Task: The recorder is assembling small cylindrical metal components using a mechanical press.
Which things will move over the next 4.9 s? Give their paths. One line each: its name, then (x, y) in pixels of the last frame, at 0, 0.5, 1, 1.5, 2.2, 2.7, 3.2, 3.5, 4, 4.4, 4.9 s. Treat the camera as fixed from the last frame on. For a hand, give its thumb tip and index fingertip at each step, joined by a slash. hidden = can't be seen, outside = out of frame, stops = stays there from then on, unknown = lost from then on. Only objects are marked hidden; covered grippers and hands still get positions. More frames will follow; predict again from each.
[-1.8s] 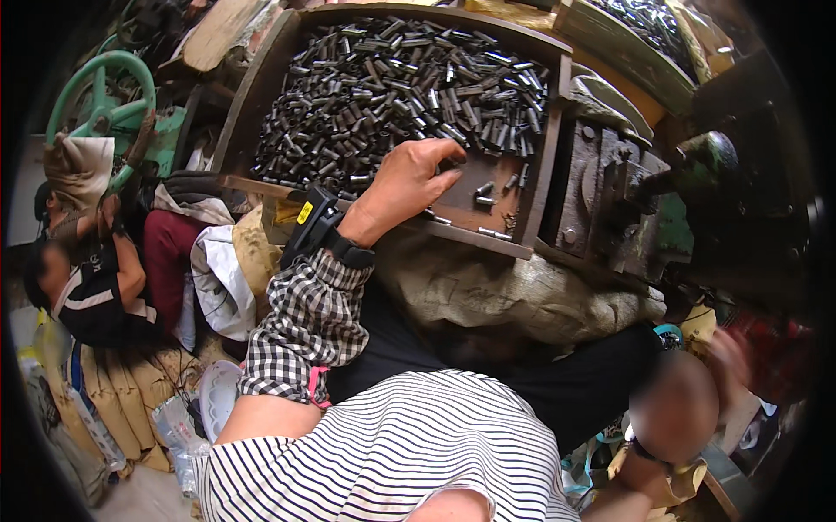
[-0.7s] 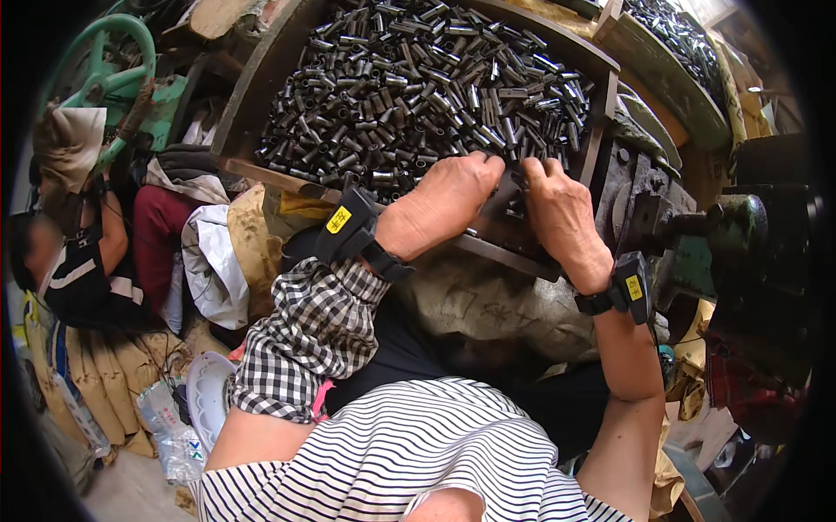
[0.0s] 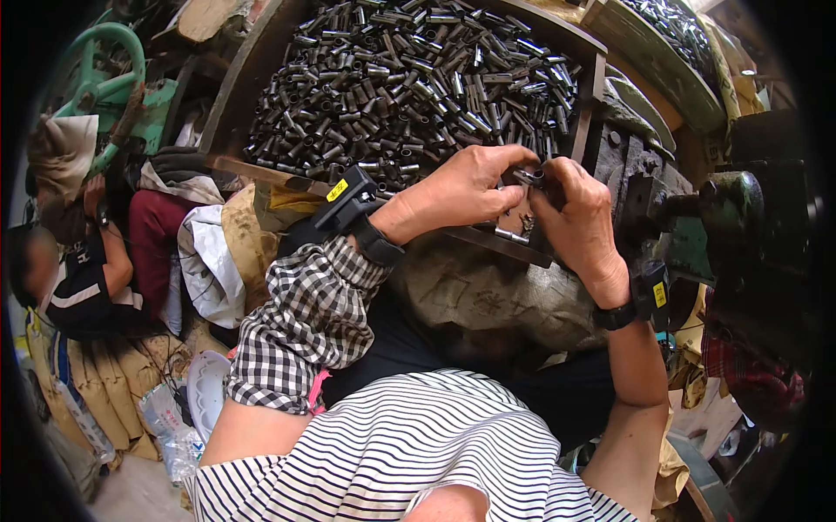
dark hollow metal sleeve: (526, 176) (569, 185) (575, 191) (556, 202) (549, 195) (550, 197) (563, 225) (568, 223) (562, 210) (557, 206) (550, 200)
left hand: (522, 184)/(531, 167) (503, 140)/(514, 124) (507, 179)/(509, 174) (530, 180)/(535, 177) (539, 174)/(546, 178) (538, 176)/(546, 182) (550, 207)/(556, 211) (561, 217)/(569, 216) (553, 213)/(558, 208) (559, 226)/(554, 220) (542, 162)/(545, 176)
right hand: (543, 188)/(552, 172) (564, 202)/(570, 183) (572, 200)/(576, 184) (559, 208)/(555, 193) (564, 199)/(557, 196) (567, 199)/(565, 197) (577, 218)/(581, 211) (580, 212)/(585, 208) (572, 208)/(563, 227) (562, 222)/(561, 243) (568, 202)/(549, 223)

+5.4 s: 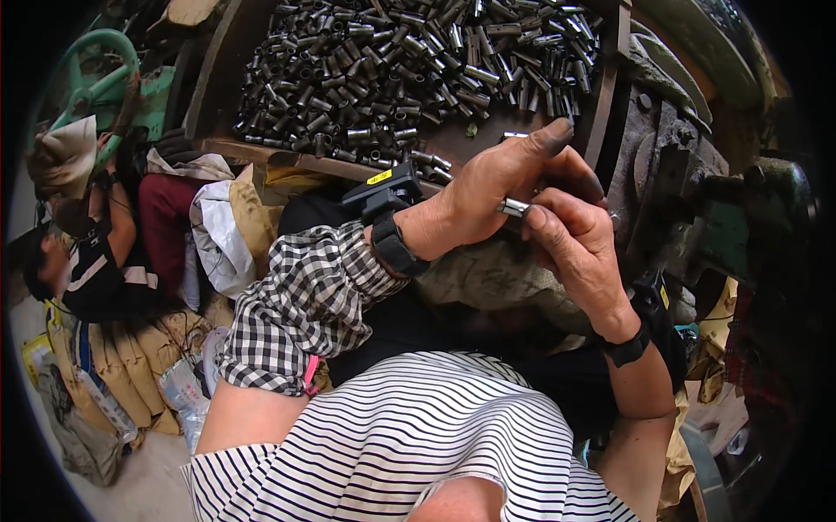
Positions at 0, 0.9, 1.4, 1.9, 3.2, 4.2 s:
dark hollow metal sleeve: (516, 207) (576, 168) (593, 166) (585, 169) (577, 184) (517, 219)
left hand: (552, 116)/(593, 189) (563, 153)/(566, 153) (552, 138)/(558, 138) (556, 153)/(562, 148) (564, 176)/(567, 167) (543, 111)/(591, 185)
right hand: (535, 209)/(527, 236) (595, 165)/(583, 201) (611, 168)/(599, 205) (605, 168)/(592, 195) (601, 184)/(589, 210) (526, 227)/(526, 236)

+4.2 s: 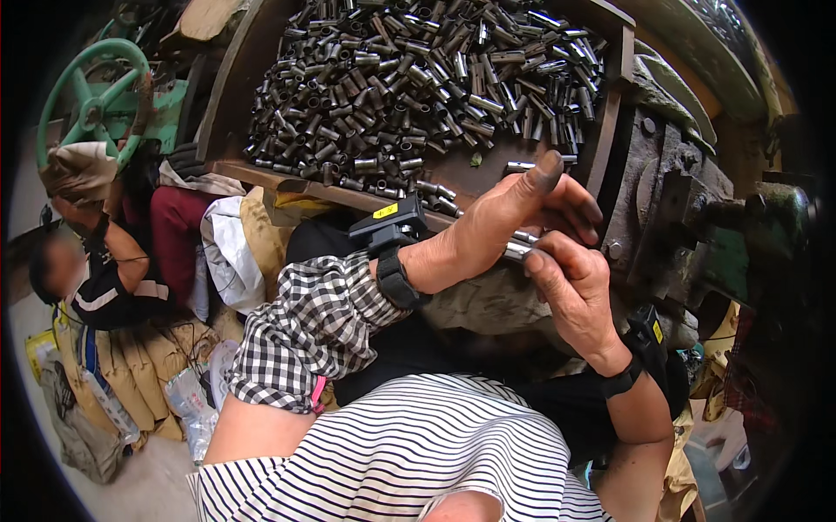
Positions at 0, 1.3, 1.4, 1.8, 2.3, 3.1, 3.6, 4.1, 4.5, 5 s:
dark hollow metal sleeve: (519, 251) (593, 211) (593, 216) (556, 223) (500, 147) (527, 171) (531, 172) (532, 178) (549, 214) (512, 162)
shiny metal sleeve: hidden hidden hidden hidden hidden (575, 208) (576, 206) (576, 209) (573, 245) (543, 186)
left hand: (544, 148)/(592, 217) (540, 145)/(550, 153) (545, 155)/(553, 159) (558, 237)/(572, 201) (516, 166)/(518, 159) (556, 181)/(546, 184) (557, 190)/(564, 190) (561, 197)/(562, 198) (563, 240)/(563, 231) (528, 181)/(532, 174)
right hand: (527, 259)/(527, 266) (605, 209)/(617, 237) (609, 209)/(615, 237) (567, 215)/(562, 240) (567, 166)/(569, 154) (589, 217)/(587, 213) (597, 209)/(588, 205) (600, 211)/(597, 209) (591, 237)/(591, 230) (621, 367)/(647, 341)

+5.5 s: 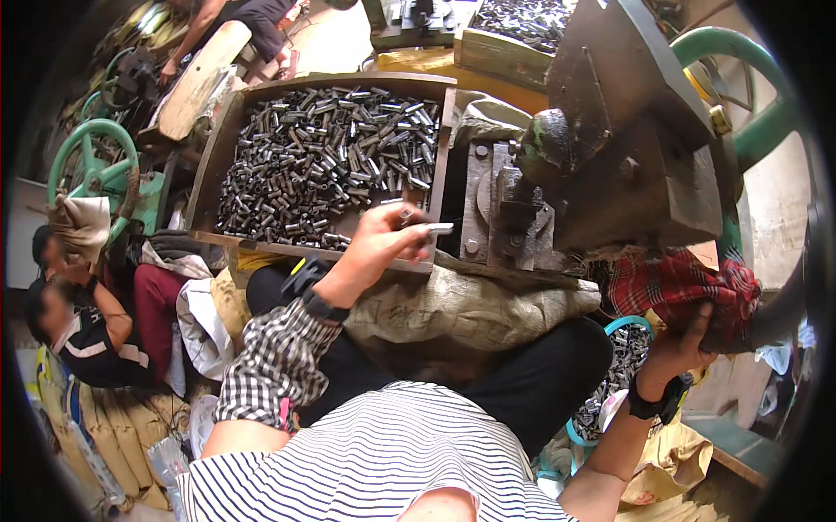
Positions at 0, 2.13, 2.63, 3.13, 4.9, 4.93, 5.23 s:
shiny metal sleeve: (439, 228) (499, 191) hidden hidden hidden hidden hidden
shiny metal sleeve: hidden hidden hidden hidden (429, 223) (431, 224) (427, 251)
green press handwheel with red plaid cloth: (777, 209) hidden (749, 298) hidden hidden hidden hidden
left hand: (426, 228)/(428, 222) (490, 189)/(495, 186) (498, 191)/(496, 187) (387, 219)/(390, 207) (414, 213)/(427, 214) (417, 214)/(428, 215) (419, 251)/(434, 241)

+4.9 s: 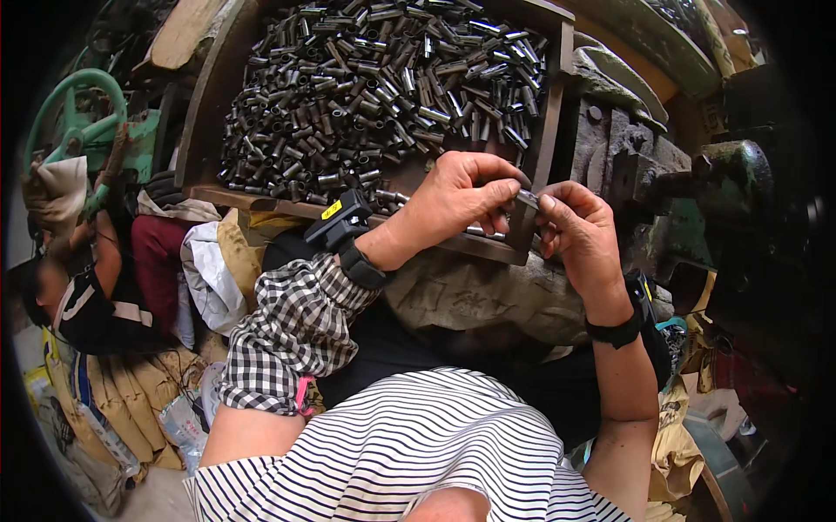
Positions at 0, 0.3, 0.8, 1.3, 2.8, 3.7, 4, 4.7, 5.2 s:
dark hollow metal sleeve: hidden hidden hidden hidden hidden (513, 166) (514, 167) (514, 168) (512, 189)
shiny metal sleeve: (528, 198) (528, 243) (523, 251) (533, 205) (560, 182) (553, 183) (551, 183) (544, 190) (538, 199)
left hand: (513, 184)/(524, 185) (525, 247)/(537, 228) (526, 262)/(554, 218) (516, 194)/(524, 194) (493, 174)/(503, 163) (525, 182)/(525, 172) (524, 179)/(527, 173) (524, 181)/(525, 179) (532, 206)/(530, 199)
right hand: (548, 199)/(543, 202) (550, 227)/(547, 211) (543, 239)/(537, 215) (548, 206)/(552, 203) (552, 184)/(564, 185) (575, 179)/(569, 178) (573, 179)/(566, 181) (569, 186)/(563, 185) (563, 190)/(559, 192)

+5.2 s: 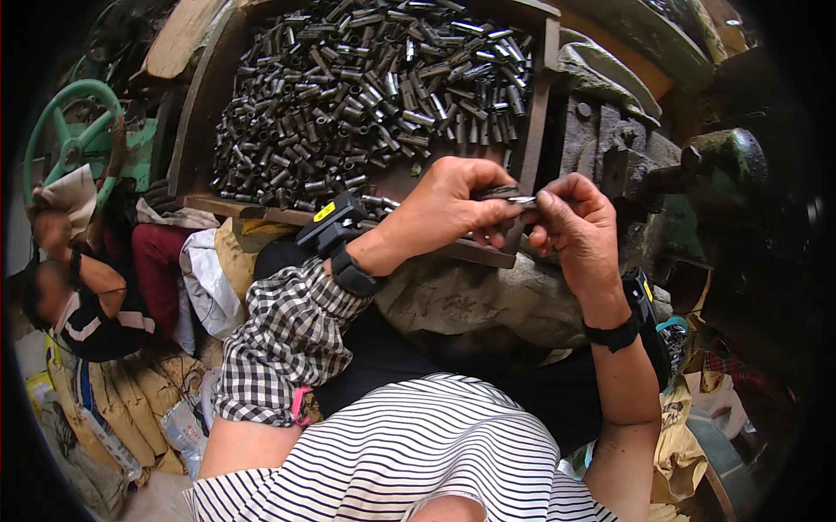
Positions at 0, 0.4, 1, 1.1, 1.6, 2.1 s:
dark hollow metal sleeve: (496, 192) (486, 179) (474, 181) (494, 191) (455, 154) (427, 187)
shiny metal sleeve: (524, 201) (517, 198) (514, 203) (520, 212) (500, 177) (473, 204)
left hand: (517, 209)/(516, 201) (499, 193)/(503, 193) (498, 198)/(497, 194) (513, 208)/(512, 204) (479, 169)/(484, 166) (454, 199)/(455, 190)
right hand: (550, 191)/(546, 194) (539, 198)/(540, 201) (534, 203)/(536, 206) (543, 208)/(542, 209) (532, 230)/(546, 210) (759, 396)/(772, 392)

